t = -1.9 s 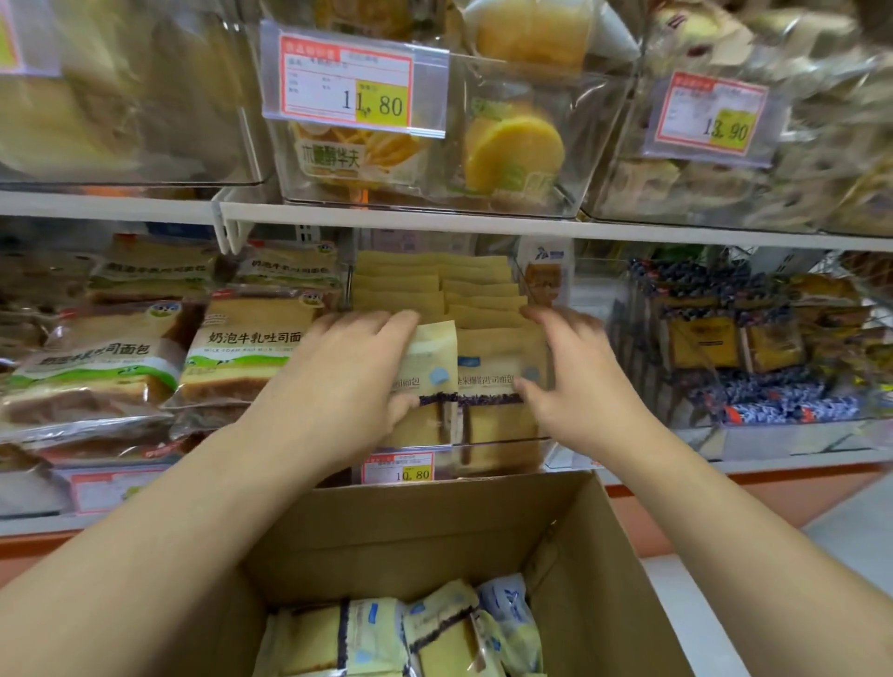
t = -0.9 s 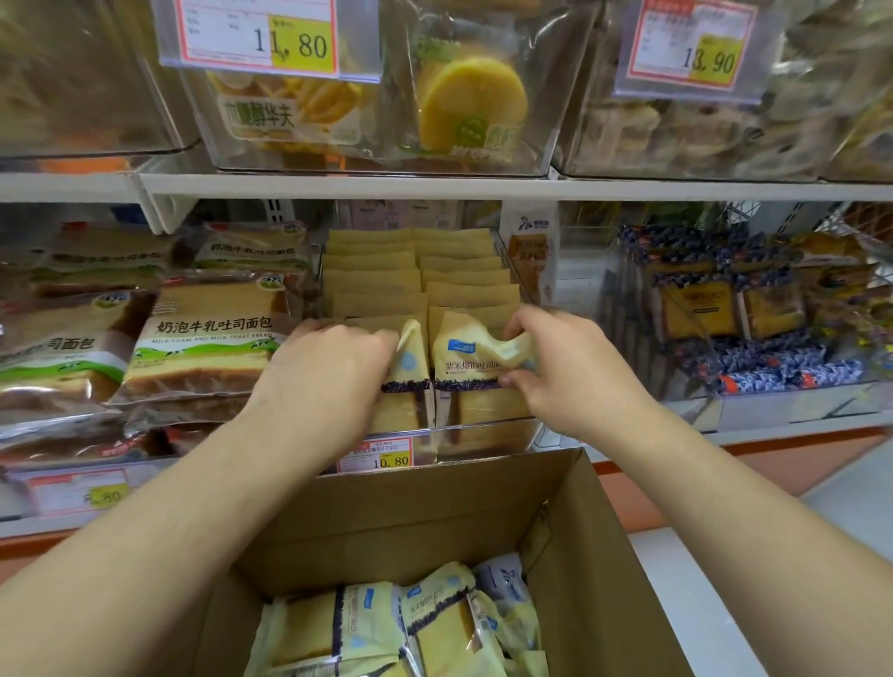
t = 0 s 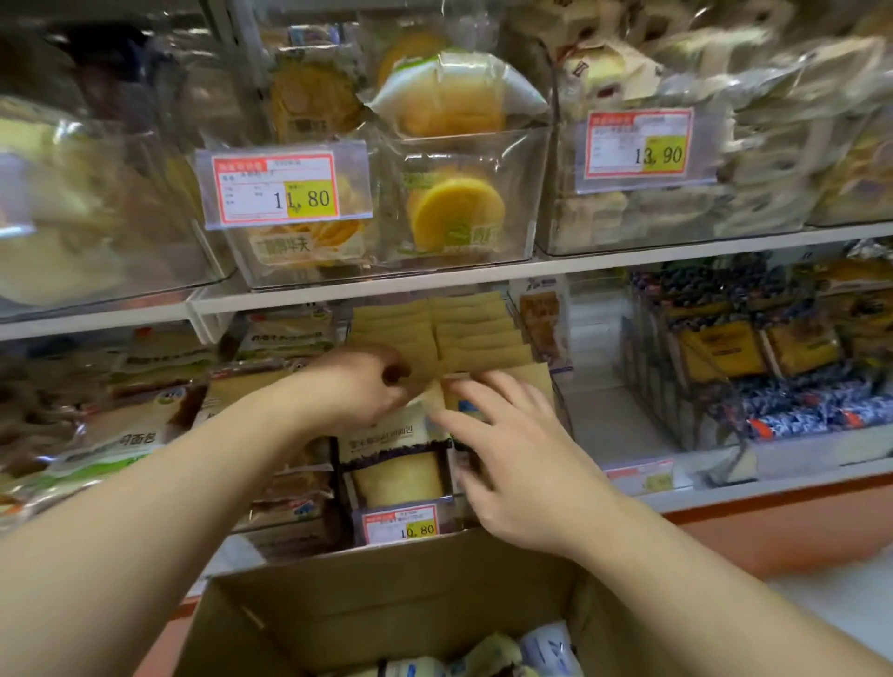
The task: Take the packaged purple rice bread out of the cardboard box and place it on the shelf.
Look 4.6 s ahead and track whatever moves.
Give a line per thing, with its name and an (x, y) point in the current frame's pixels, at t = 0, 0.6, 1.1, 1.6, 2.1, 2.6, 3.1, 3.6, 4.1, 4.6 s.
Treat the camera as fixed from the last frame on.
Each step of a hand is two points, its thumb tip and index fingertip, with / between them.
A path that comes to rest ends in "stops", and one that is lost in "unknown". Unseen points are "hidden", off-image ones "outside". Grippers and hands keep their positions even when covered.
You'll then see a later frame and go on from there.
yellow purple rice bread pack: (395, 449) (393, 451) (396, 451) (399, 445) (404, 460) (404, 460) (404, 460) (404, 460) (406, 469) (398, 444)
yellow purple rice bread pack: (495, 405) (494, 398) (496, 399) (496, 429) (507, 431) (508, 433) (512, 440) (503, 443) (500, 439) (507, 424)
left hand: (423, 384)/(410, 372) (396, 388)/(404, 387) (426, 421)/(409, 373) (413, 415)/(404, 367) (489, 387)/(473, 349) (489, 386)/(479, 374) (494, 394)/(491, 381) (484, 413)/(451, 361) (466, 426)/(419, 387) outside/(464, 598)
right hand: (455, 465)/(428, 405) (453, 464)/(425, 400) (464, 469)/(432, 408) (513, 425)/(509, 365) (531, 419)/(545, 362) (532, 402)/(544, 361) (538, 414)/(556, 359) (533, 432)/(527, 366) (525, 427)/(521, 357) (555, 553)/(551, 488)

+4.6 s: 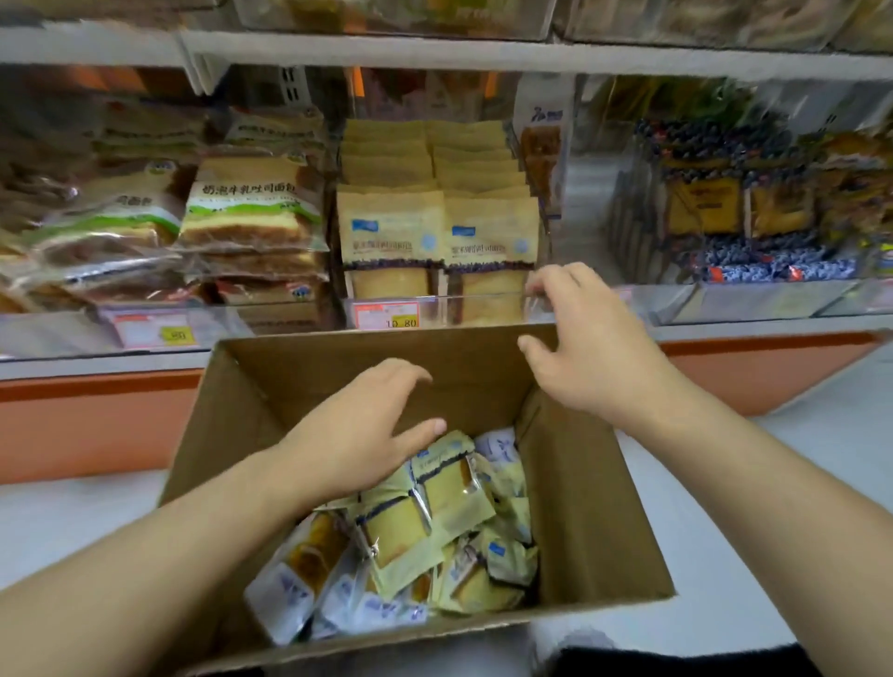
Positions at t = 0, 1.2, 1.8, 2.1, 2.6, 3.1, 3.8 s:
yellow purple rice bread pack: (449, 482) (466, 500) (439, 393) (452, 331) (426, 286) (422, 344) (518, 196)
left hand: (450, 422)/(439, 371) (472, 481)/(470, 470) (405, 291)/(411, 324) (423, 336)/(424, 337) (365, 248)/(373, 236) (427, 298)/(418, 298) (463, 216)/(460, 162)
right hand: (519, 335)/(524, 287) (540, 422)/(521, 386) (479, 360)/(470, 321) (503, 298)/(499, 279) (486, 337)/(477, 293) (450, 348)/(440, 303) (534, 209)/(545, 172)

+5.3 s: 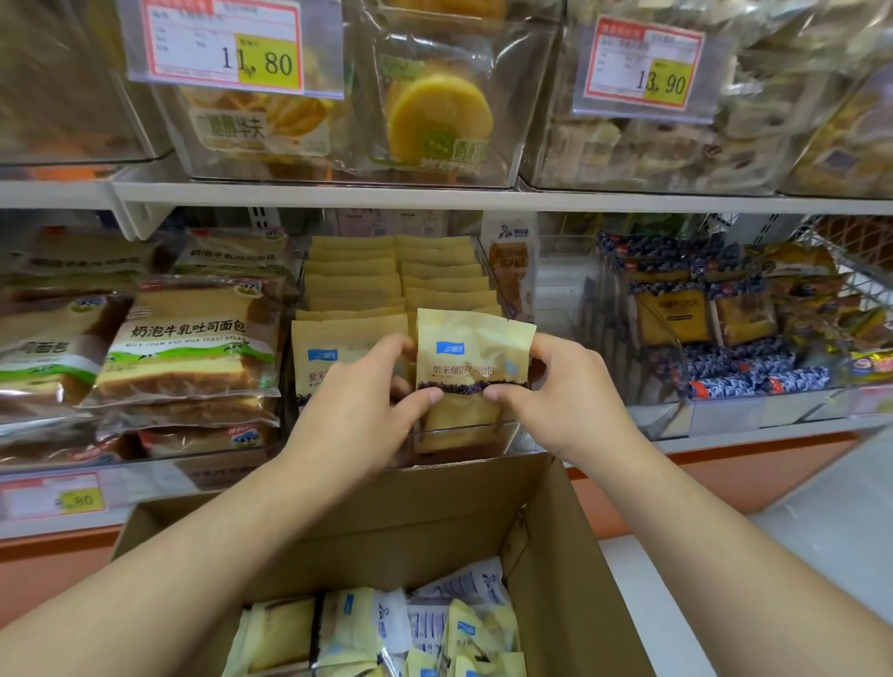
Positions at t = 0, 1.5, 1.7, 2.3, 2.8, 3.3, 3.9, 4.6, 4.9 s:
yellow purple rice bread pack: (467, 380) (471, 385) (474, 365) (469, 388) (462, 397) (460, 398) (460, 398) (461, 388) (461, 388)
left hand: (442, 384)/(421, 340) (450, 327)/(436, 315) (454, 295)/(441, 294) (467, 361)/(450, 331) (451, 374)/(440, 351) (448, 376)/(435, 346) (434, 386)/(433, 328) (427, 522)/(433, 455) (468, 667)/(469, 622)
right hand: (486, 383)/(495, 333) (493, 331)/(497, 329) (506, 300)/(504, 301) (477, 363)/(493, 316) (472, 374)/(486, 335) (472, 374)/(486, 334) (479, 370)/(488, 332) (559, 434)/(556, 418) (576, 587)/(560, 575)

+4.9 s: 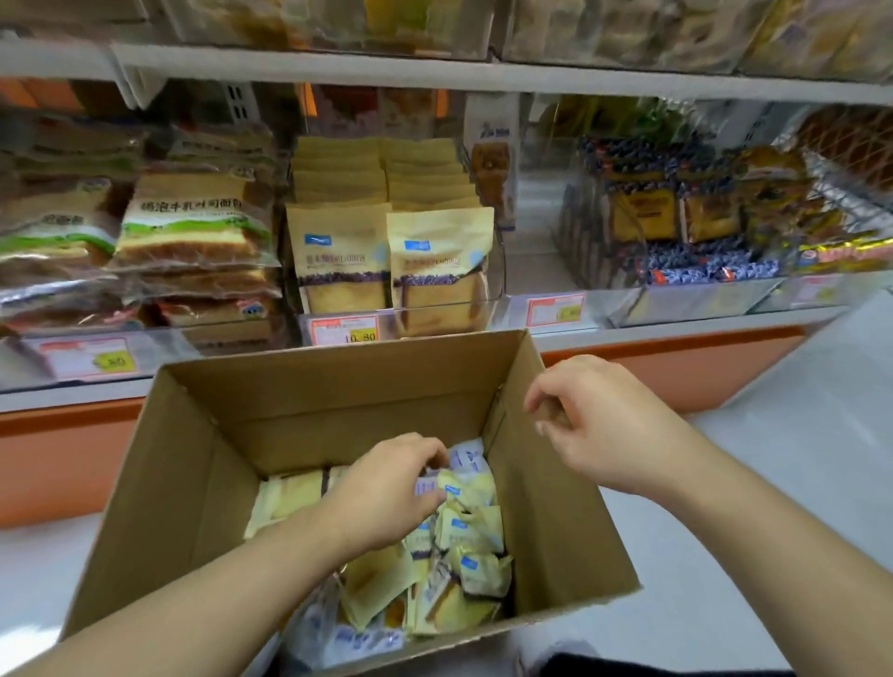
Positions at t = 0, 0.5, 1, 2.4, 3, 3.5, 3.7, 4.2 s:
yellow purple rice bread pack: (470, 530) (479, 522) (474, 521) (277, 270) (317, 174) (343, 146) (346, 152) (347, 154)
yellow purple rice bread pack: (479, 575) (479, 575) (462, 572) (381, 304) (471, 170) (432, 161) (431, 160) (424, 162)
left hand: (450, 488)/(451, 460) (472, 556)/(472, 507) (460, 525)/(459, 513) (338, 274)/(353, 268) (343, 215)/(321, 199) (339, 156)/(312, 137) (354, 183)/(304, 94) (347, 186)/(336, 161)
right hand: (534, 417)/(523, 410) (531, 391)/(526, 391) (525, 395)/(523, 396) (382, 330)/(388, 304) (492, 195)/(500, 171) (434, 153)/(447, 148) (422, 195)/(448, 128) (419, 186)/(436, 141)

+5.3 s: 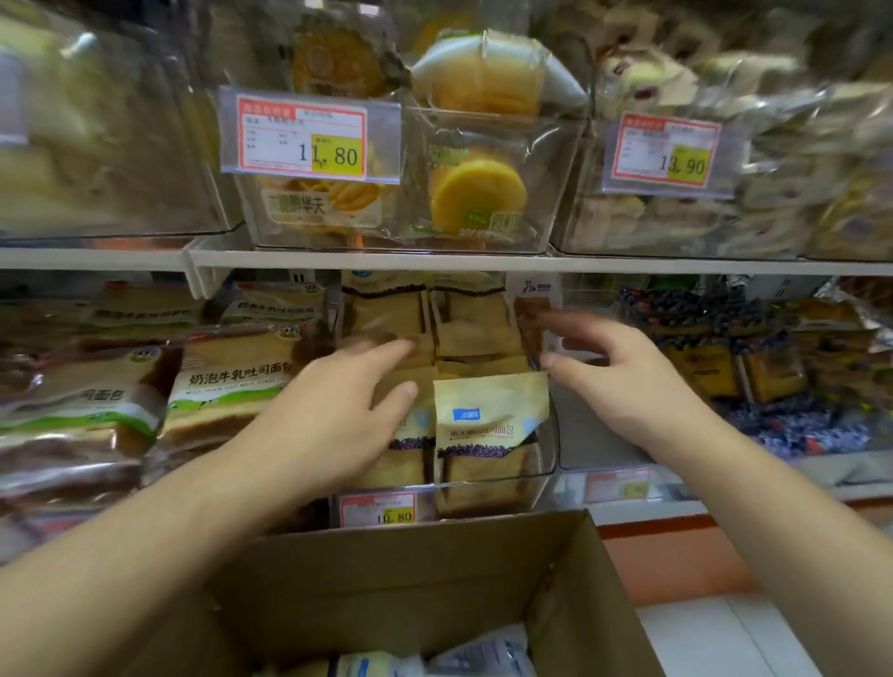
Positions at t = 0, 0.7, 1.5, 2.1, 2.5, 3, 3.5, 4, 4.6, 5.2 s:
yellow purple rice bread pack: hidden outside outside outside outside (248, 669) outside outside outside (288, 632)
yellow purple rice bread pack: hidden outside outside outside outside outside outside outside outside (524, 619)
left hand: (419, 373)/(420, 319) outside outside outside/(347, 614) (315, 633)/(334, 609) (267, 676)/(266, 604) outside outside outside/(270, 649) (288, 591)/(281, 549)
right hand: (541, 350)/(537, 309) outside outside (422, 674)/outside (431, 581)/(407, 531) outside/(355, 644) outside outside outside (516, 627)/(507, 558)

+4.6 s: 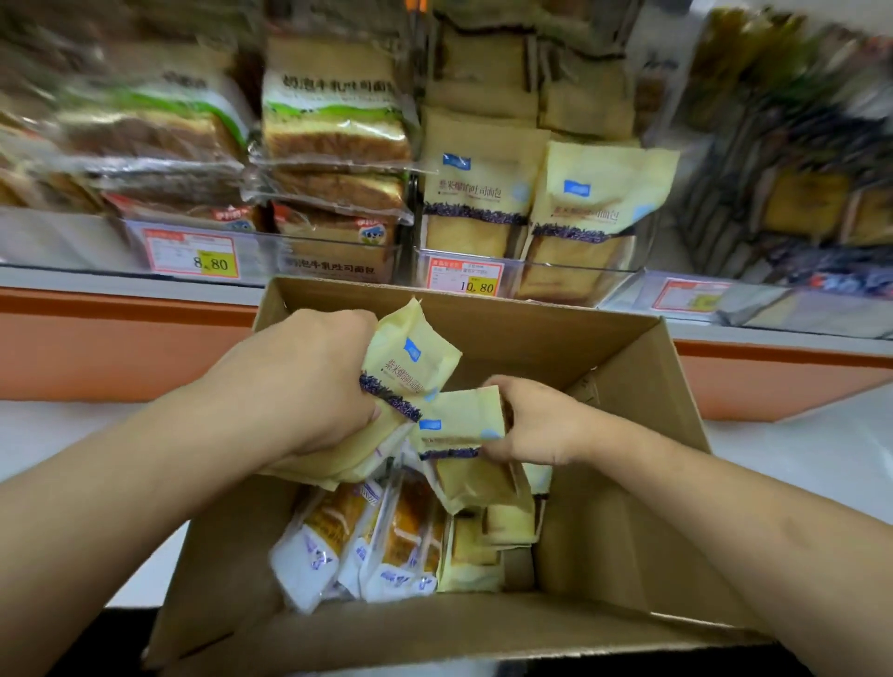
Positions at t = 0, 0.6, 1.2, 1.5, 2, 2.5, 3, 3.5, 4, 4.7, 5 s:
yellow purple rice bread pack: (384, 398) (436, 318) (532, 71) (503, 76) (495, 89) (485, 91) (491, 77) (481, 108) stops
yellow purple rice bread pack: (467, 449) (624, 356) (682, 133) (613, 121) (607, 120) (592, 114) stops
yellow purple rice bread pack: (516, 514) (516, 514) (516, 514) (516, 514) (516, 514) (516, 514) (516, 514) (516, 514) (522, 493) (519, 480) (566, 462)
left hand: (389, 401)/(376, 357) (450, 275)/(424, 250) (522, 26)/(513, 52) (504, 44)/(462, 27) (542, 148)/(517, 50) (532, 149)/(512, 90) (570, 146)/(560, 53) (585, 396)/(577, 367) (514, 475)/(512, 439) (508, 456)/(498, 455) (552, 406)/(547, 411)
right hand: (481, 453)/(470, 413) (651, 341)/(619, 306) (738, 111)/(724, 103) (648, 103)/(641, 98) (607, 140)/(628, 80) (615, 120)/(613, 55) (616, 142)/(622, 57) (668, 403)/(686, 341) (663, 403)/(681, 350) (659, 388)/(683, 355) (638, 412)/(652, 306)

